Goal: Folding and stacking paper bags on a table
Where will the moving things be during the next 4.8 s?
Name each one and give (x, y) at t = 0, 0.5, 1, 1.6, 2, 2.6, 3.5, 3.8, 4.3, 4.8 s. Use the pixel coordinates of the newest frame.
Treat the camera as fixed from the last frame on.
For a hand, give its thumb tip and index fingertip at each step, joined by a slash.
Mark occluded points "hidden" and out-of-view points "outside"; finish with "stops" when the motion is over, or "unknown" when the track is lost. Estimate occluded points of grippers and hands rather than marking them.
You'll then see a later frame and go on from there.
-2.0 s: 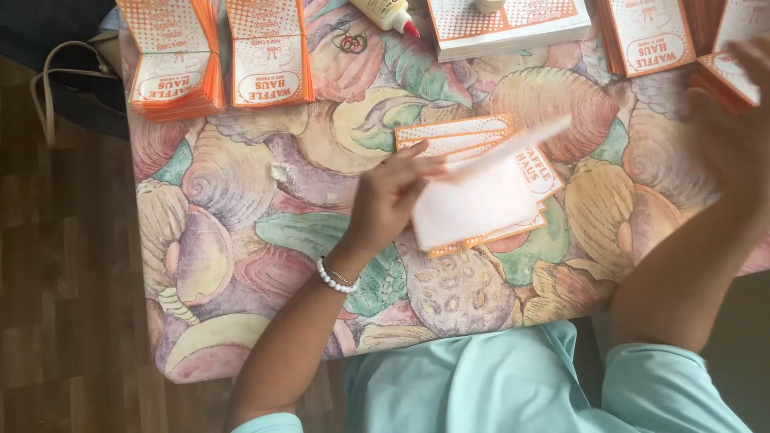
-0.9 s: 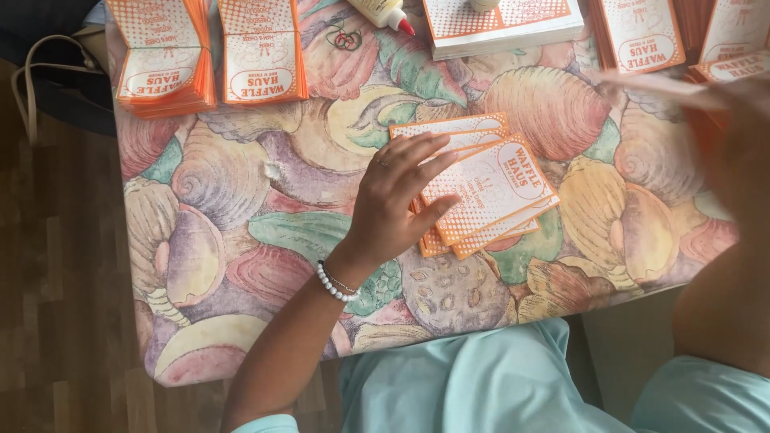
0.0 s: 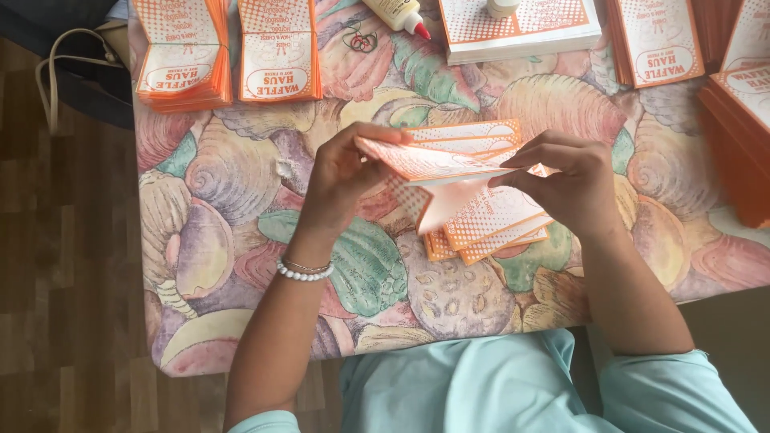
orange and white paper bag: (439, 168) (468, 169) (452, 158) (444, 139) (437, 160) (496, 200) (508, 223) (508, 223) (508, 223) hidden
orange and white paper bag: hidden hidden (672, 116) (493, 202) hidden hidden hidden hidden hidden hidden
orange and white paper bag: hidden hidden hidden hidden hidden hidden (491, 183) (425, 137) (460, 181) (477, 169)
left hand: (384, 166)/(394, 133) (402, 152)/(403, 148) (382, 140)/(383, 141) (376, 134)/(377, 138) (379, 138)/(379, 141) (418, 179)/(438, 179) (440, 186)/(440, 182) (403, 161)/(403, 143) (401, 161)/(397, 163) (411, 155)/(406, 160)
right hand: (491, 177)/(504, 168) (505, 156)/(530, 107) (581, 145)/(584, 130) (594, 149)/(601, 66) (534, 143)/(543, 118) (704, 132)/(760, 87) (488, 203)/(541, 130) (470, 180)/(477, 173) (497, 176)/(549, 95) (522, 149)/(532, 126)

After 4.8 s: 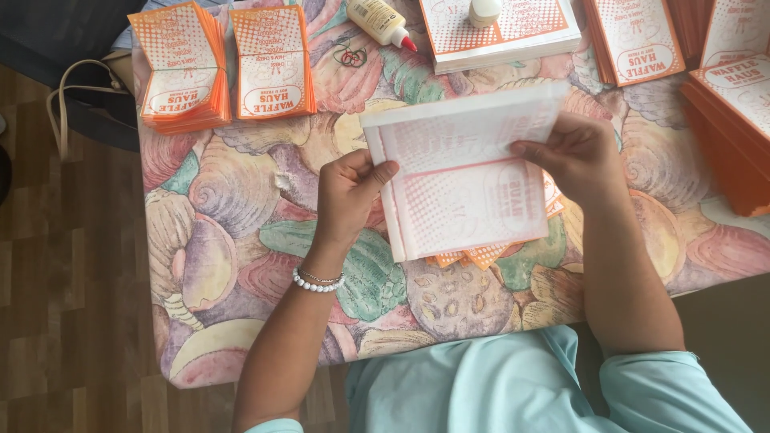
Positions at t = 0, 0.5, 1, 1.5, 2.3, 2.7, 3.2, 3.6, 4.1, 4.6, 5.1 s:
orange and white paper bag: (463, 171) (366, 109) (471, 158) (359, 84) (499, 234) (482, 243) (482, 243) (482, 243) (482, 243) hidden hidden
orange and white paper bag: hidden hidden hidden hidden (757, 94) (467, 180) (407, 147) (444, 178) (455, 165) (342, 99) (472, 179)
orange and white paper bag: hidden hidden hidden hidden hidden hidden hidden hidden hidden (515, 212) (511, 233)
left hand: (399, 160)/(394, 166) (313, 128)/(313, 137) (409, 171)/(403, 183) (314, 135)/(317, 127) (436, 203)/(457, 206) (456, 202)/(461, 192) (337, 151)/(351, 119) (406, 191)/(406, 161) (391, 159)/(376, 183) (293, 120)/(302, 126) (404, 167)/(405, 183)
right hand: (506, 149)/(514, 127) (584, 159)/(551, 131) (519, 148)/(522, 127) (542, 179)/(521, 166) (768, 124)/(749, 121) (481, 190)/(482, 165) (455, 176)/(467, 164) (487, 155)/(508, 150) (502, 154)/(510, 131) (558, 183)/(549, 178) (526, 164)/(557, 139)

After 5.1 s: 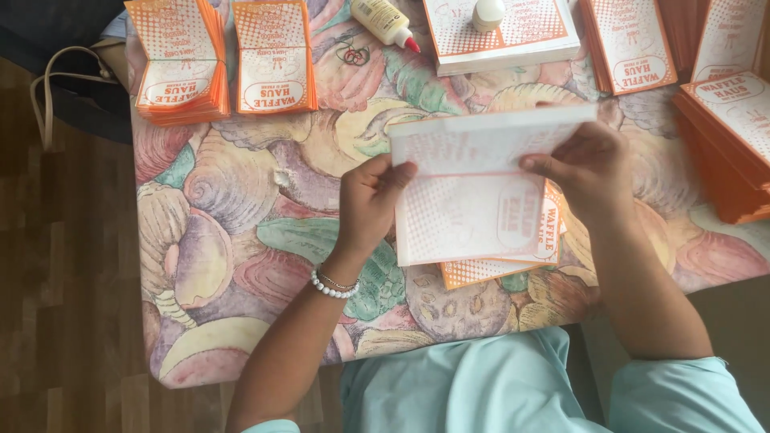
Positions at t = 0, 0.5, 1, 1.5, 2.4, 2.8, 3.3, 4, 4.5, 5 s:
stack of orange and white paper bags: (493, 241) (493, 241) (493, 241) (493, 241) (493, 241) (493, 241) (493, 241) (493, 241) (493, 241) (537, 207)
orange and white paper bag: (475, 180) (395, 107) (511, 211) (510, 227) (510, 227) hidden hidden hidden hidden hidden
orange and white paper bag: hidden hidden hidden (694, 124) (482, 139) (507, 152) (396, 91) (482, 177) (452, 129) (519, 243)
orange and white paper bag: hidden hidden hidden hidden hidden hidden hidden (526, 195) (524, 230) hidden
left hand: (410, 166)/(409, 182) (333, 126)/(337, 133) (440, 216)/(468, 216) (492, 193)/(518, 170) (443, 126)/(437, 118) (448, 135)/(438, 147) (348, 105)/(346, 103) (431, 160)/(415, 174) (382, 149)/(395, 146) (439, 179)/(401, 148)
right hand: (527, 167)/(558, 144) (556, 199)/(537, 200) (703, 159)/(758, 121) (741, 141)/(710, 160) (508, 152)/(542, 140) (557, 134)/(575, 105) (570, 190)/(540, 189) (562, 158)/(585, 139) (574, 213)/(545, 191) (558, 222)/(607, 172)

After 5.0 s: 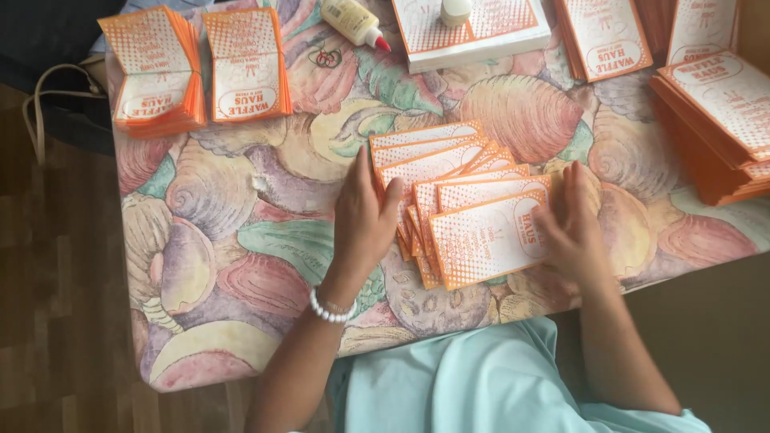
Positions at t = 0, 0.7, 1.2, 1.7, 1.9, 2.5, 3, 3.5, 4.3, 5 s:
stack of orange and white paper bags: (463, 207) (461, 205) (444, 131) (439, 144) (434, 146) (410, 139) (422, 110) (449, 114) stops
orange and white paper bag: (491, 238) (475, 242) hidden hidden hidden hidden hidden hidden hidden hidden
left hand: (405, 179)/(370, 150) (434, 223)/(375, 144) (395, 154)/(357, 80) (401, 182)/(367, 115) (400, 179)/(383, 132) (404, 136)/(404, 125) (414, 139)/(384, 89) (436, 138)/(405, 63) (436, 143)/(415, 86) (434, 149)/(413, 104)
right hand: (532, 215)/(578, 163) (475, 232)/(548, 178) (481, 145)/(486, 114) (469, 150)/(528, 62) (473, 158)/(512, 73) (419, 139)/(433, 87) (427, 138)/(469, 71) (489, 152)/(567, 30) (534, 137)/(524, 52) (533, 120)/(482, 76)

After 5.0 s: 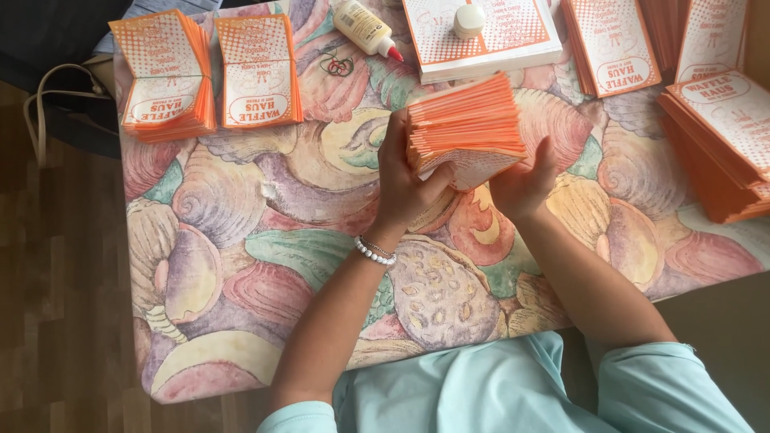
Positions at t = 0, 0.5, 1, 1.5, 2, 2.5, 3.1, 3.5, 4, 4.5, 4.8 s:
stack of orange and white paper bags: (467, 132) (466, 128) (470, 129) (461, 117) (454, 168) (458, 163) (456, 162) (454, 162) (447, 161) (445, 162) (451, 163)
left hand: (449, 163)/(431, 118) (444, 159)/(427, 128) (446, 159)/(430, 134) (440, 141)/(425, 143) (428, 215)/(376, 102) (422, 206)/(422, 121) (416, 208)/(417, 124) (419, 207)/(415, 124) (441, 161)/(434, 111) (428, 174)/(414, 133) (427, 176)/(413, 135)
right hand: (552, 137)/(499, 91) (532, 154)/(494, 105) (497, 155)/(494, 151) (471, 134)/(463, 118) (447, 147)/(455, 146) (446, 190)/(432, 112) (465, 207)/(424, 111) (445, 192)/(430, 96) (424, 175)/(418, 139) (431, 166)/(424, 130) (463, 167)/(459, 126)

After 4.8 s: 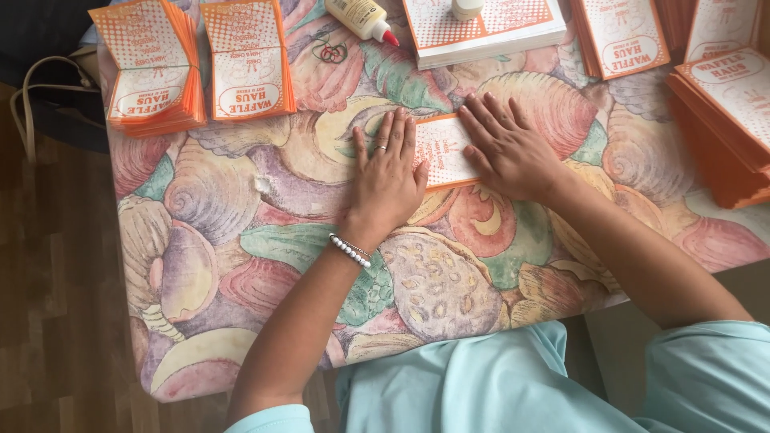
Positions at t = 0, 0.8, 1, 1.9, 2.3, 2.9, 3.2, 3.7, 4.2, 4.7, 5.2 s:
stack of orange and white paper bags: (451, 150) (450, 150) (449, 150) (461, 127) (456, 138) (458, 147) (458, 159) (441, 176) (425, 165) (414, 170) (406, 171)
left hand: (426, 164)/(411, 121) (426, 142)/(366, 113) (410, 139)/(364, 108) (415, 128)/(411, 119) (414, 156)/(408, 137) (417, 152)/(400, 160) (419, 159)/(411, 161) (408, 169)/(407, 161) (414, 154)/(403, 141) (402, 155)/(392, 144) (392, 156)/(383, 147)
right hand: (463, 153)/(459, 111) (448, 178)/(461, 109) (450, 179)/(463, 108) (504, 132)/(554, 49) (494, 142)/(504, 76) (497, 156)/(527, 67) (424, 175)/(415, 126) (419, 163)/(412, 165) (462, 122)/(444, 120) (458, 132)/(456, 113) (445, 153)/(448, 109)

